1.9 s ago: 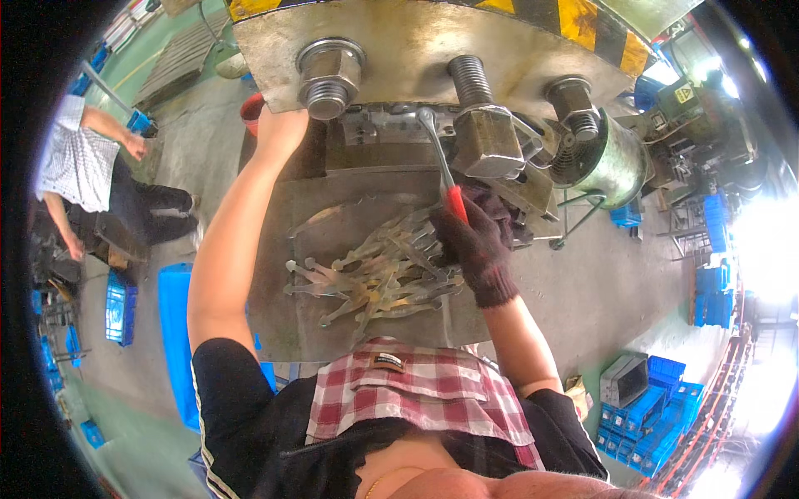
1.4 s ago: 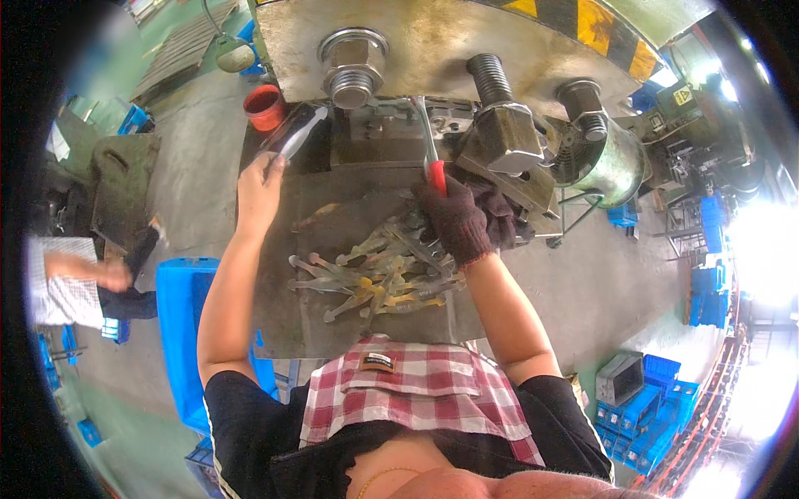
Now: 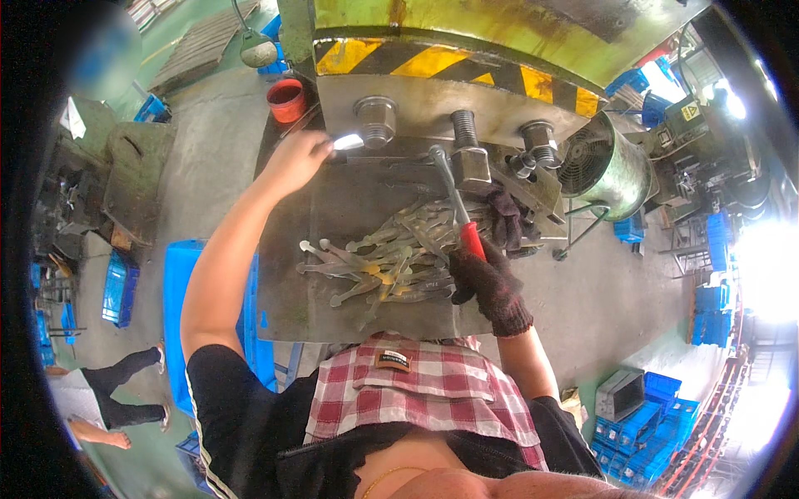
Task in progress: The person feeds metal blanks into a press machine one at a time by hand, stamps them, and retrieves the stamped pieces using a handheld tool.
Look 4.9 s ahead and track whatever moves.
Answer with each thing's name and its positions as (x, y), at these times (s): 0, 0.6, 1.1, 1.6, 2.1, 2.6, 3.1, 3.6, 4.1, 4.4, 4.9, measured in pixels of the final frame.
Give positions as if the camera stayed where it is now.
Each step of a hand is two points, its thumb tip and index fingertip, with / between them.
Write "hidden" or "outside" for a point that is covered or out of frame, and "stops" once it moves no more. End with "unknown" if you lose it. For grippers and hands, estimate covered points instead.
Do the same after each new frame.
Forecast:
red-handled pliers: (459, 210) (458, 154) (460, 156) (404, 218) (447, 207) (477, 196) (450, 150) (461, 161) (421, 225) (450, 223) (477, 209)
flat metal blank: (424, 158) (439, 104) (418, 103) hidden hidden hidden hidden hidden hidden hidden hidden
flat metal blank: (346, 142) (332, 102) (324, 141) (353, 178) (411, 159) (443, 140) (426, 104) (417, 103) hidden hidden hidden
flat metal blank: hidden hidden hidden hidden (346, 235) (397, 115) (324, 107) (329, 137) (370, 173) (399, 167) (427, 161)
flat metal blank: hidden hidden hidden hidden hidden (362, 217) (362, 217) (362, 217) (362, 217) (364, 220) (380, 133)
left hand: (329, 148)/(327, 146) (319, 91)/(321, 92) (298, 157)/(307, 166) (324, 192)/(332, 168) (321, 242)/(315, 229) (375, 110)/(369, 104) (309, 110)/(307, 119) (308, 151)/(313, 161) (338, 172)/(341, 185) (349, 226)/(340, 212) (356, 134)/(349, 139)
right hand: (461, 252)/(454, 249) (441, 190)/(447, 180) (445, 198)/(451, 194) (423, 261)/(417, 270) (457, 247)/(447, 248) (478, 238)/(468, 242) (435, 186)/(442, 181) (448, 207)/(446, 211) (434, 270)/(428, 256) (458, 265)/(450, 252) (477, 250)/(467, 244)

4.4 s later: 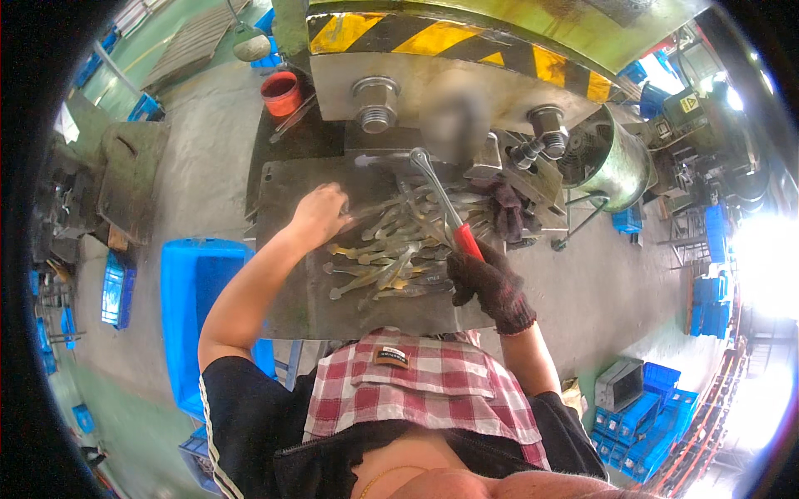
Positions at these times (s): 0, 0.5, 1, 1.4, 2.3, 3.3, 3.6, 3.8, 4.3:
red-handled pliers: (452, 215) (480, 201) (462, 151) (453, 153) (435, 215) (474, 185) (474, 160) (464, 148) (460, 187)
flat metal blank: (399, 158) (428, 151) (419, 94) hidden hidden hidden hidden hidden hidden
flat metal blank: (365, 212) (380, 123) (344, 118) (319, 114) (381, 163) (422, 125) hidden hidden hidden
flat metal blank: (347, 226) (347, 226) (347, 226) (347, 226) (347, 226) (396, 97) (369, 91) (339, 86) (356, 138)
left hand: (349, 218)/(340, 204) (355, 125)/(348, 130) (320, 75)/(315, 76) (295, 130)/(298, 140) (323, 213)/(316, 204) (380, 89)/(373, 85) (321, 74)/(321, 65) (316, 87)/(314, 84) (332, 145)/(333, 157)
right hand: (460, 258)/(452, 244) (479, 242)/(470, 237) (455, 183)/(453, 184) (436, 179)/(437, 178) (437, 260)/(434, 252) (472, 222)/(466, 225) (464, 189)/(460, 195) (456, 180)/(455, 186) (462, 229)/(456, 229)

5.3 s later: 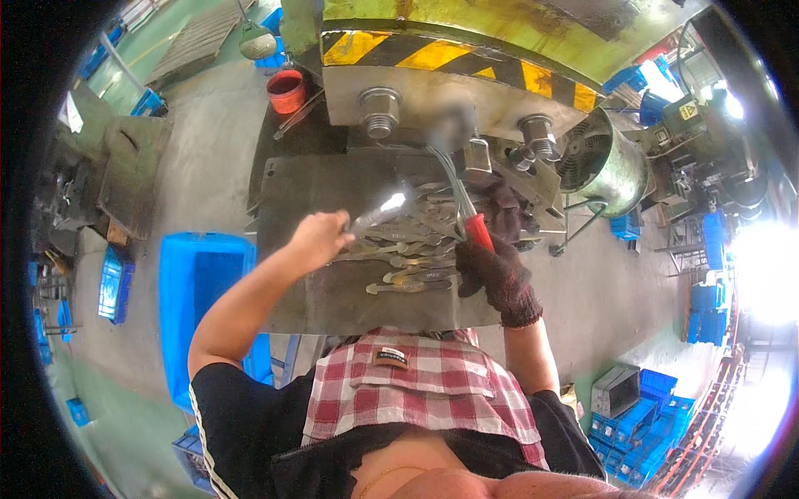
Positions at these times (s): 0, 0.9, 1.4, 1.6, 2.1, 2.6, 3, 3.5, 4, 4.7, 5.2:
red-handled pliers: (466, 205) (462, 147) (454, 186) (432, 213) (484, 216) (479, 196) (468, 149) (474, 162) (437, 215) (478, 219) (490, 201)
flat metal blank: (417, 148) (424, 94) hidden hidden hidden hidden hidden hidden hidden hidden hidden
flat metal blank: (376, 215) (319, 100) (361, 145) (383, 162) (432, 152) (438, 134) (433, 97) (423, 98) hidden hidden hidden
flat metal blank: hidden hidden hidden hidden (383, 201) (405, 112) (347, 97) (346, 133) (390, 156) (429, 153) (445, 134)
flat metal blank: hidden hidden hidden hidden hidden (409, 177) (409, 177) (409, 177) (400, 173) (390, 167) (398, 107)
left hand: (351, 235)/(340, 227) (307, 100)/(304, 98) (325, 158)/(328, 148) (349, 171)/(364, 156) (355, 191)/(354, 185) (384, 109)/(378, 114) (324, 89)/(324, 100) (324, 147)/(328, 165) (362, 160)/(360, 178) (357, 188)/(356, 176) (375, 99)/(370, 98)
right hand: (471, 243)/(462, 247) (456, 175)/(456, 189) (459, 225)/(450, 233) (448, 252)/(439, 262) (479, 252)/(475, 251) (481, 235)/(472, 240) (455, 184)/(458, 197) (465, 203)/(465, 212) (443, 255)/(440, 259) (469, 255)/(469, 252) (489, 239)/(480, 245)

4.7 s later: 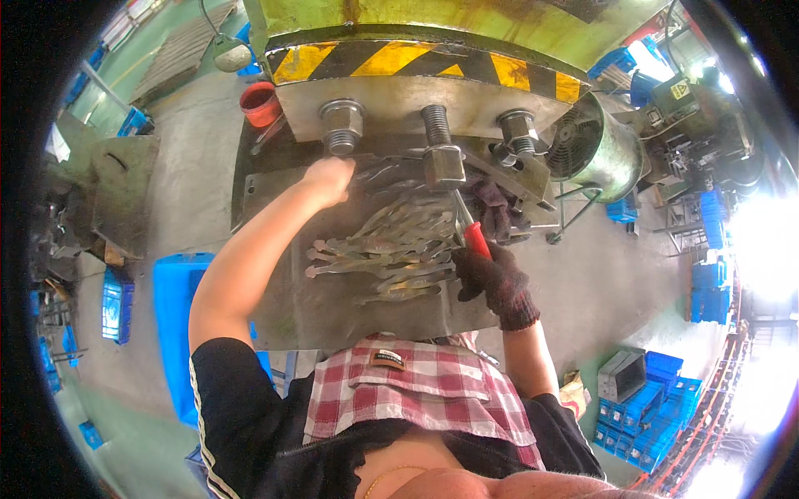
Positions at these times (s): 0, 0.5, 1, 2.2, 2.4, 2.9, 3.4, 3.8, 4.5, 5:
red-handled pliers: (464, 216) (476, 197) (441, 143) (461, 223) (479, 212) (465, 183) (445, 137) (427, 213) (490, 220) (469, 216)
flat metal blank: (409, 153) (424, 132) (399, 93) hidden hidden hidden hidden hidden hidden hidden
flat metal blank: (375, 170) (377, 109) (291, 107) (410, 160) (413, 148) (422, 121) (400, 93) hidden hidden hidden
flat metal blank: hidden hidden hidden hidden (370, 173) (337, 148) (297, 120) (355, 154) (454, 164) (427, 172)
flat metal blank: hidden hidden hidden hidden hidden hidden hidden hidden (429, 194) (372, 127)
left hand: (342, 193)/(340, 182) (352, 103)/(347, 102) (282, 106)/(285, 113) (371, 197)/(366, 181) (338, 195)/(336, 186) (348, 86)/(340, 77) (280, 141)/(289, 153) (326, 171)/(324, 169) (411, 209)/(400, 199) (351, 141)/(348, 144)
right hand: (458, 254)/(458, 249) (477, 236)/(468, 243) (436, 182)/(440, 193) (468, 260)/(463, 268) (479, 246)/(471, 255) (462, 219)/(458, 231) (440, 177)/(450, 187) (446, 246)/(435, 260) (493, 267)/(487, 271) (482, 264)/(476, 270)

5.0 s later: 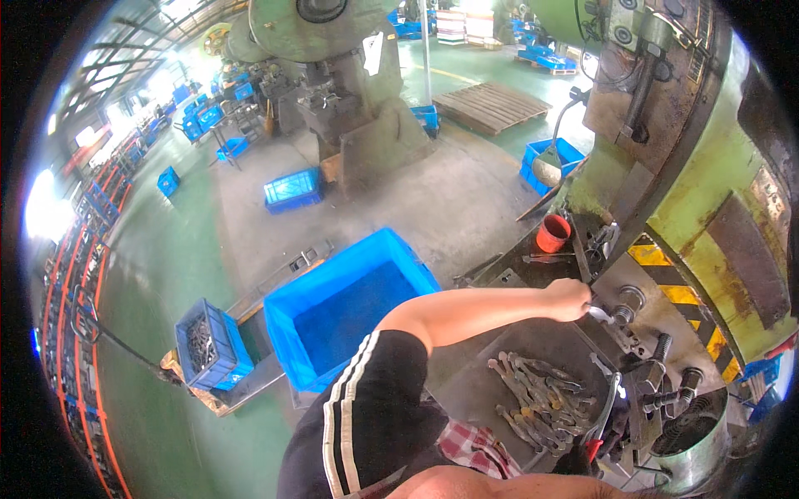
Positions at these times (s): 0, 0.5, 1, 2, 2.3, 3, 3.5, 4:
red-handled pliers: (602, 422) (605, 430) (629, 359) (585, 411) (596, 410) (619, 408) (629, 357) (609, 386)
flat metal blank: (601, 314) (585, 296) (567, 276) (589, 350) (606, 351) (632, 350) (638, 309) hidden
flat metal blank: hidden hidden hidden hidden (549, 365) (613, 309) (585, 259) (577, 315)
left hand: (582, 311)/(578, 310) (582, 227)/(579, 224) (544, 270)/(542, 274) (562, 330)/(560, 327) (532, 359)/(535, 345) (602, 297)/(597, 292) (581, 255)/(572, 257) (558, 306)/(567, 299)
right hand: (578, 458)/(567, 460) (588, 450)/(572, 455) (607, 375)/(602, 386) (568, 434)/(564, 431) (575, 441)/(578, 429) (598, 435)/(597, 425) (606, 376)/(607, 376) (593, 413)/(581, 411)

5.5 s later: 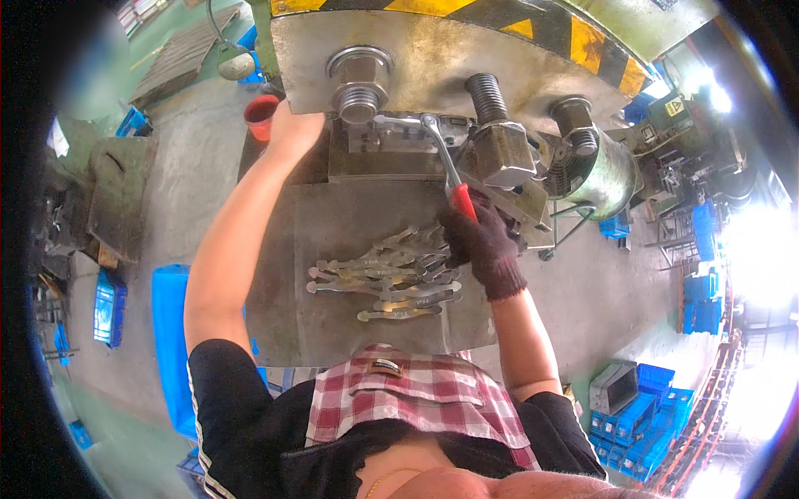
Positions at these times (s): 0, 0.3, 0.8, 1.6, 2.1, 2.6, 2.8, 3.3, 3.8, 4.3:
red-handled pliers: (452, 175) (446, 159) (419, 233) (465, 227) (465, 194) (444, 161) (452, 183) (450, 230) (461, 225) (471, 197)
flat metal blank: hidden (311, 127) (370, 178) (415, 173) (430, 130) (408, 114) hidden hidden hidden hidden
flat metal blank: hidden hidden hidden (359, 188) (338, 162) (317, 135) (340, 161) (395, 174) (413, 174) (415, 134)
left hand: (323, 95)/(323, 90) (291, 142)/(295, 151) (340, 190)/(345, 173) (336, 196)/(331, 195) (360, 105)/(355, 99) (294, 155)/(302, 164) (314, 175)/(323, 187) (345, 231)/(340, 217) (325, 194)/(319, 199) (354, 92)/(350, 84)
right hand: (447, 212)/(449, 217) (439, 198)/(444, 207) (434, 269)/(429, 277) (464, 263)/(458, 262) (460, 237)/(459, 233) (441, 201)/(447, 207) (448, 226)/(446, 230) (448, 270)/(447, 271) (460, 264)/(458, 263) (466, 236)/(463, 234)

